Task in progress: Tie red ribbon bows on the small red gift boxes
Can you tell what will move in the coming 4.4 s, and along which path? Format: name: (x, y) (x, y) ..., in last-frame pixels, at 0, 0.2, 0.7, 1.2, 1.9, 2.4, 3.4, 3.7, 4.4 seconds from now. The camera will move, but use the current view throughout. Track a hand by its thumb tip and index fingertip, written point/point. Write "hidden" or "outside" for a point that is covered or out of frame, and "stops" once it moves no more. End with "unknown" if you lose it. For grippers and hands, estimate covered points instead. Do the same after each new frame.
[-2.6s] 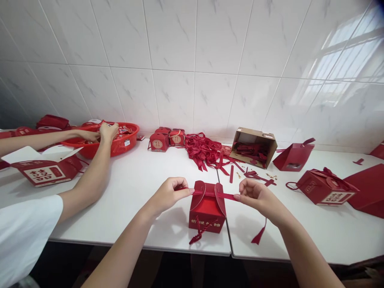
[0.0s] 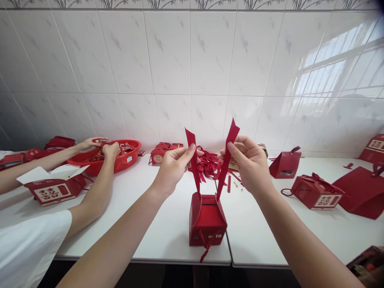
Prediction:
red satin ribbon: (218, 192) (212, 195) (214, 195) (218, 193) (216, 193) (208, 165) (205, 202) (206, 209) (205, 210)
left hand: (196, 145)/(203, 153) (198, 147)/(204, 154) (190, 146)/(197, 150) (200, 145)/(210, 150) (201, 144)/(209, 151) (213, 163)/(211, 175) (149, 203)/(149, 209) (165, 211)/(166, 208) (197, 209)/(193, 197)
right hand: (231, 144)/(230, 143) (234, 145)/(231, 147) (230, 148)/(227, 150) (229, 146)/(228, 149) (226, 149)/(225, 151) (212, 165)/(205, 164) (263, 201)/(262, 202) (250, 205)/(249, 196) (211, 215)/(211, 203)

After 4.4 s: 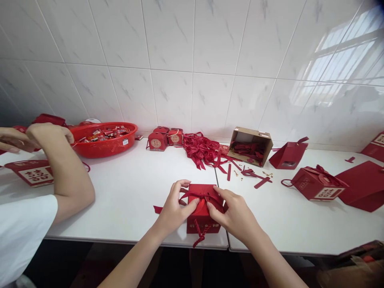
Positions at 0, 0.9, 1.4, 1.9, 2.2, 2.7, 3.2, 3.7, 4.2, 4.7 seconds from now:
small red gift box with braided cord: (203, 210) (204, 218) (204, 218) (202, 220) (201, 216) (204, 216) (253, 206) (337, 166) (332, 165) (341, 159)
red satin ribbon: (204, 198) (203, 199) (205, 198) (203, 199) (201, 201) (206, 202) (255, 188) (340, 153) (337, 151) (349, 148)
left hand: (195, 197)/(192, 184) (192, 200)/(193, 211) (195, 201)/(207, 197) (198, 199)/(204, 205) (185, 197)/(187, 201) (182, 195)/(183, 197) (209, 192)/(208, 183) (220, 216)/(223, 204) (219, 218)/(224, 209) (206, 208)/(208, 194)
right hand: (210, 204)/(210, 191) (226, 192)/(229, 204) (202, 203)/(205, 209) (211, 209)/(214, 209) (223, 206)/(226, 208) (231, 210)/(225, 194) (255, 222)/(262, 189) (318, 160)/(369, 160) (311, 177)/(324, 176) (281, 183)/(291, 184)

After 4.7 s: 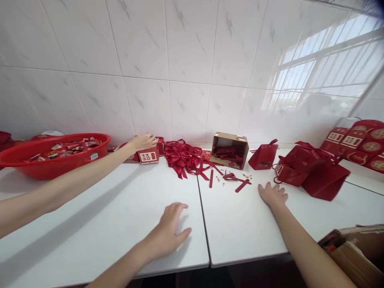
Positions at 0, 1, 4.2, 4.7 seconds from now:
small red gift box with double-happiness label: (148, 153) (148, 153) (170, 176) (169, 184)
red satin ribbon: hidden hidden (239, 172) (212, 190)
left hand: (185, 226)/(189, 209) (187, 182)/(191, 178) (168, 189)/(160, 167) (159, 196)/(169, 183)
right hand: (260, 185)/(269, 185) (202, 174)/(202, 182) (232, 138)/(227, 134) (195, 173)/(197, 178)

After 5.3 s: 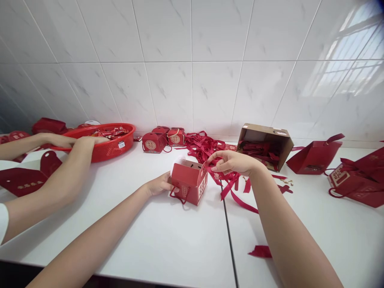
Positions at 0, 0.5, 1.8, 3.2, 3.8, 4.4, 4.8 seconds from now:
small red gift box with double-happiness label: (190, 182) (190, 182) (190, 181) (205, 207) (205, 227) (208, 231) (212, 238)
red satin ribbon: (239, 200) (234, 204) (224, 207) (287, 236) (215, 229) (224, 234) (228, 238)
left hand: (178, 192)/(190, 178) (179, 191)/(191, 176) (179, 192)/(190, 177) (203, 192)/(204, 205) (185, 201)/(180, 186) (187, 209)/(183, 192) (189, 209)/(186, 198)
right hand: (213, 171)/(209, 163) (209, 168)/(201, 163) (202, 165)/(199, 168) (377, 175)/outside (196, 190)/(198, 184) (199, 195)/(202, 190) (202, 203)/(203, 196)

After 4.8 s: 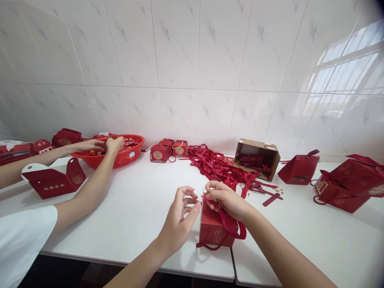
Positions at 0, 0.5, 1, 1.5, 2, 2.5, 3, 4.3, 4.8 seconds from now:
red satin ribbon: (228, 222) (212, 211) (227, 199) (224, 195) (218, 197) (218, 199) (217, 195) (227, 196) (222, 164)
left hand: (198, 201)/(196, 194) (181, 200)/(179, 209) (194, 193)/(196, 201) (207, 189)/(206, 187) (213, 204)/(213, 205) (193, 196)/(187, 196) (191, 198)/(194, 192) (209, 141)/(213, 141) (226, 157)/(215, 153)
right hand: (208, 197)/(209, 192) (224, 187)/(225, 189) (241, 200)/(238, 206) (230, 195)/(235, 205) (216, 203)/(222, 207) (240, 205)/(248, 208) (252, 205)/(244, 216) (253, 143)/(251, 147) (227, 159)/(228, 163)

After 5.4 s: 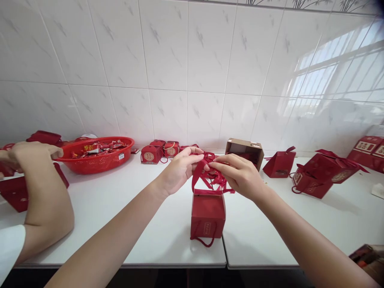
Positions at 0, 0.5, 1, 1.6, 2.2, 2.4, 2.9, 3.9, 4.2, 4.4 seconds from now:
small red gift box with double-happiness label: (208, 216) (208, 216) (208, 216) (207, 213) (207, 214) (209, 217) (211, 224) (210, 224) (210, 222) (209, 225)
red satin ribbon: (204, 170) (210, 193) (208, 199) (207, 197) (208, 200) (207, 201) (209, 201) (211, 202) (209, 204) (206, 208)
left hand: (205, 156)/(206, 154) (160, 196)/(163, 197) (181, 195)/(179, 194) (200, 199)/(191, 195) (189, 192)/(187, 198) (192, 208)/(190, 213) (203, 204)/(211, 204) (207, 204)/(214, 207) (197, 208)/(199, 211) (195, 204)/(197, 208)
right hand: (222, 168)/(208, 168) (258, 198)/(256, 205) (245, 197)/(242, 190) (215, 198)/(217, 192) (230, 200)/(239, 213) (229, 196)/(232, 208) (208, 202)/(210, 206) (217, 208)/(220, 209) (224, 208)/(226, 210) (225, 209)/(226, 210)

